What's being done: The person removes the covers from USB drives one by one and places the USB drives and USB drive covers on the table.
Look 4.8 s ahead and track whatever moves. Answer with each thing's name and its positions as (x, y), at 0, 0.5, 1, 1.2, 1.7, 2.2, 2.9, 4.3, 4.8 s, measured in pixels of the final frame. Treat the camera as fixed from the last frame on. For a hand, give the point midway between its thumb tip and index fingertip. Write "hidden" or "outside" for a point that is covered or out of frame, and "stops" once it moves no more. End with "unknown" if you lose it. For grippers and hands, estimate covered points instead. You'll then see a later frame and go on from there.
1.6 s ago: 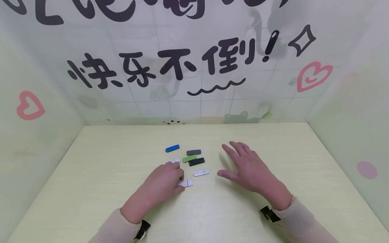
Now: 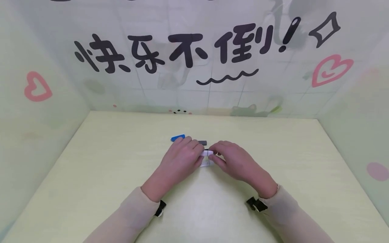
white USB drive cover: (210, 153) (211, 152) (211, 153) (211, 153) (211, 154) (211, 155) (210, 157) (215, 154) (219, 154)
left hand: (194, 154) (199, 153) (201, 154) (201, 154) (202, 156) (202, 157) (201, 158) (202, 155) (202, 154)
right hand: (204, 156) (204, 155) (203, 156) (203, 156) (203, 157) (204, 158) (205, 159) (207, 156) (213, 157)

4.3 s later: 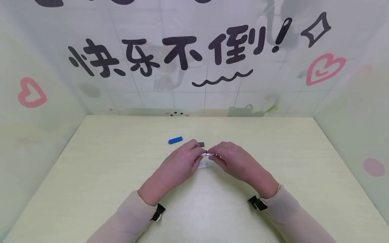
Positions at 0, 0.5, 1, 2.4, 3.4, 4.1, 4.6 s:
white USB drive: (204, 155) (205, 154) (207, 149) (230, 130) (233, 135) stops
white USB drive cover: (211, 155) (216, 155) (225, 156) (238, 160) (240, 158) stops
left hand: (199, 156) (199, 156) (202, 150) (223, 130) (222, 135) (222, 132) (218, 132)
right hand: (204, 158) (210, 158) (219, 159) (231, 162) (233, 161) (234, 161) (231, 159)

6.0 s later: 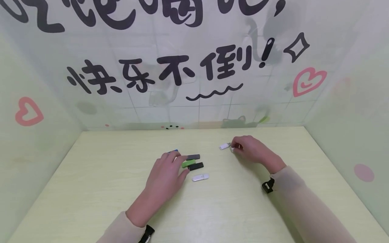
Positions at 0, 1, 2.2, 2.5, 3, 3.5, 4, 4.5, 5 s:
left hand: (182, 165) (179, 166) (182, 166) (186, 166) (193, 171) (194, 177) stops
right hand: (227, 149) (226, 148) (229, 152) (226, 159) (221, 168) (218, 171) (217, 173) stops

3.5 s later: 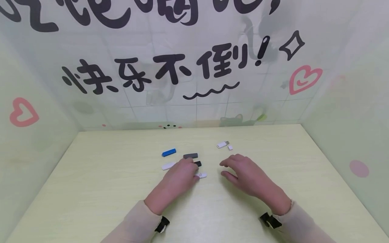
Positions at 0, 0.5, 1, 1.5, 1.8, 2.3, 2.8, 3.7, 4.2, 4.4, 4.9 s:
right hand: (216, 170) (215, 171) (214, 172) (213, 173) (210, 172) (202, 169) (198, 172) stops

